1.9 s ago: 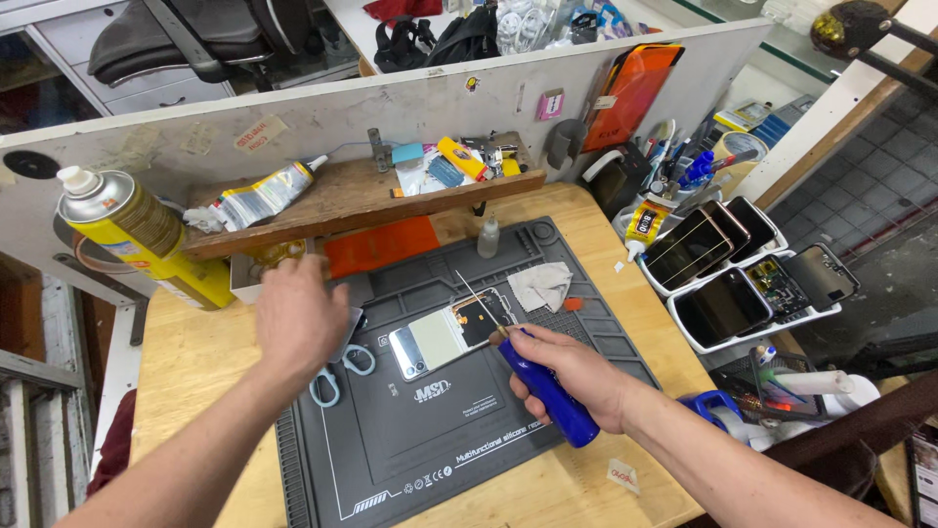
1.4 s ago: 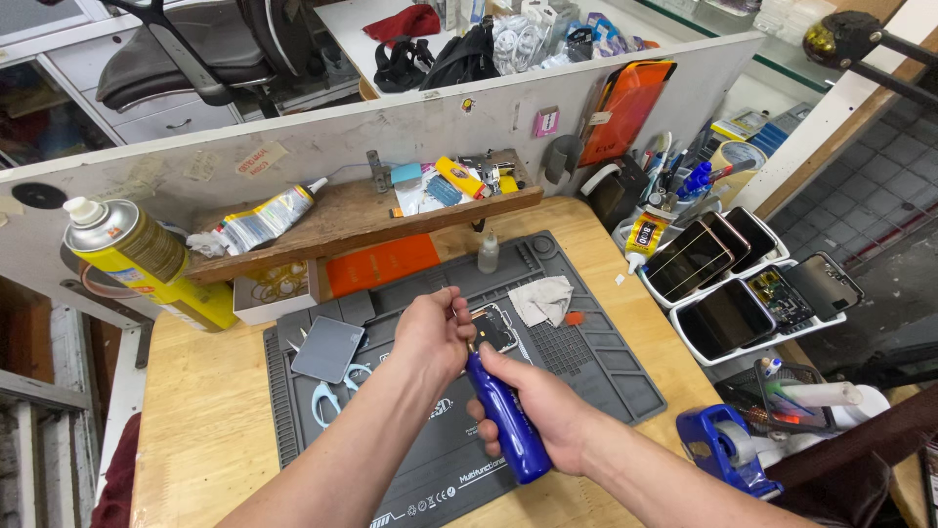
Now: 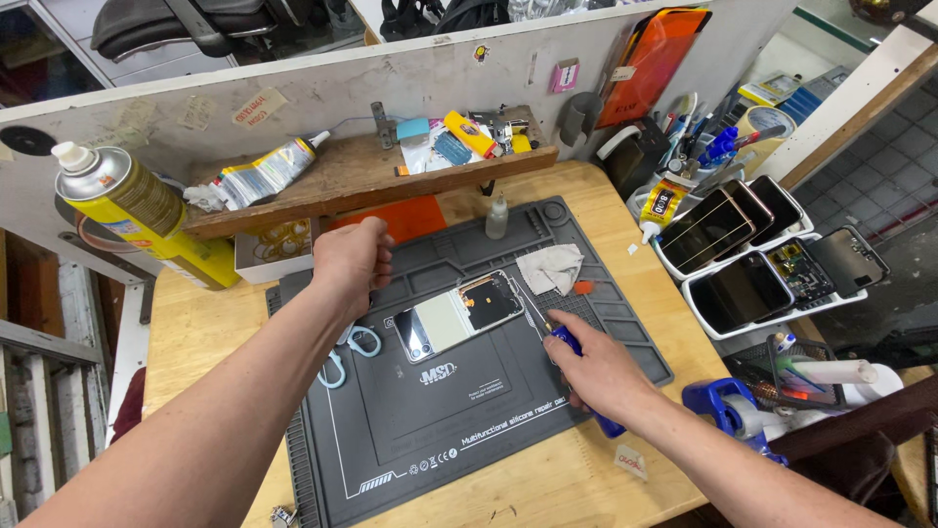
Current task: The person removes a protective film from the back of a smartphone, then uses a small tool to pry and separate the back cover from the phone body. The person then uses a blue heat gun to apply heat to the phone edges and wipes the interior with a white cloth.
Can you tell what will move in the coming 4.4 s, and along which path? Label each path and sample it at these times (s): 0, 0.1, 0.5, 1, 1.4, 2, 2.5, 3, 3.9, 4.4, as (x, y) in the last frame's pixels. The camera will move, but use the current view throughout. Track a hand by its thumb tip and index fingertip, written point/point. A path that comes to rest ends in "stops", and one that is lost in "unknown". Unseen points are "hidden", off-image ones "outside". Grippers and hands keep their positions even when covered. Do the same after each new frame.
blue handheld tool with metal tip: (582, 374) (582, 381) (584, 386) (582, 382) (572, 364) (586, 380) (650, 298) (622, 259) (519, 193) (535, 179)
opened flip smartphone: (457, 315) (457, 315) (476, 303) (478, 304) (472, 305) (468, 312) (467, 317) (449, 327) stops
left hand: (387, 229)/(386, 243) (387, 234)/(381, 239) (484, 344)/(450, 296) (487, 346)/(451, 300) (487, 347)/(453, 296) (487, 349)/(452, 301) (472, 359)/(438, 312) (456, 364)/(416, 324) (460, 372)/(417, 326) (461, 371)/(419, 327)
right hand: (549, 343)/(552, 316) (550, 351)/(552, 325) (551, 353)/(554, 334) (549, 349)/(553, 334) (538, 329)/(540, 315) (549, 353)/(554, 324) (620, 267)/(647, 249) (590, 244)/(617, 222) (529, 204)/(514, 176) (557, 259)/(556, 250)

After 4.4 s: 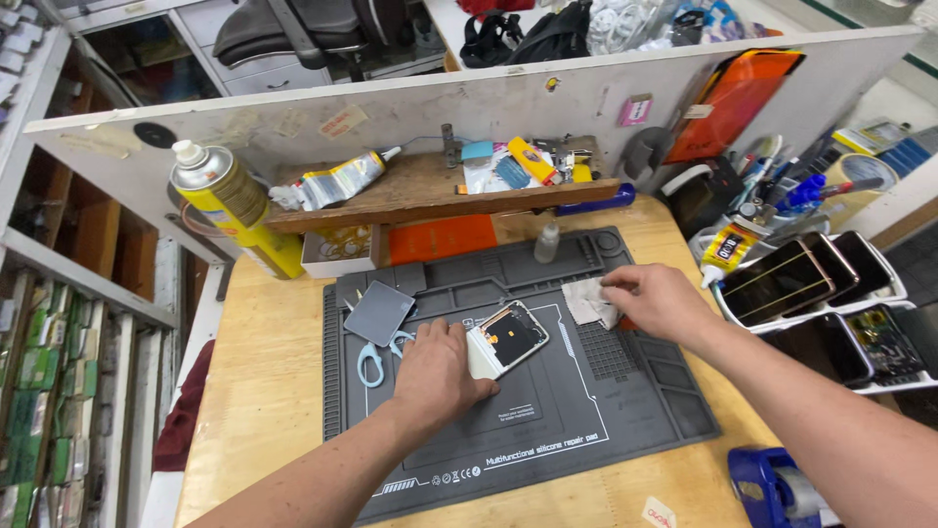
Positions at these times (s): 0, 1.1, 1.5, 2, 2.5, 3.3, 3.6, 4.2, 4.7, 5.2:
white cloth: (591, 301) (251, 222) (140, 165) (141, 167) (421, 329) (592, 369) (652, 370) (541, 315) (528, 307) (532, 296)
left hand: (494, 391)/(459, 341) (260, 234)/(261, 234) (214, 204)/(224, 206) (262, 234)/(273, 237) (368, 293)/(375, 292) (535, 356)/(527, 345) (504, 348)/(480, 301) (498, 385)/(470, 332) stops
right hand: (606, 292)/(606, 283) (284, 212)/(286, 173) (168, 155)/(154, 141) (162, 156)/(153, 143) (442, 322)/(450, 299) (600, 359)/(592, 352) (655, 358)/(664, 343) (538, 312)/(541, 304) (528, 305)/(531, 299) (536, 288)/(543, 283)

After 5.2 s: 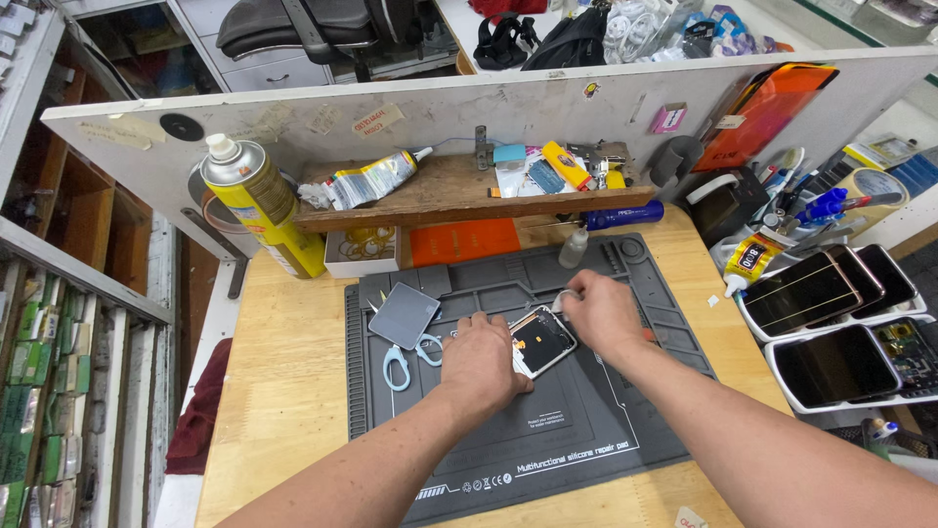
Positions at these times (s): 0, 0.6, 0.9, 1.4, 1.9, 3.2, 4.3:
white cloth: (564, 302) (554, 302) (552, 303) (551, 304) (553, 303) (587, 350) (640, 326)
left hand: (530, 391)/(498, 336) (530, 391)/(499, 335) (529, 392)/(497, 333) (530, 391)/(498, 333) (531, 393)/(500, 334) (532, 392)/(500, 333) (514, 325)/(511, 312)
right hand: (565, 294)/(571, 289) (554, 304)/(557, 301) (553, 302)/(555, 297) (554, 306)/(556, 304) (554, 308)/(556, 301) (585, 341)/(586, 333) (644, 314)/(637, 313)

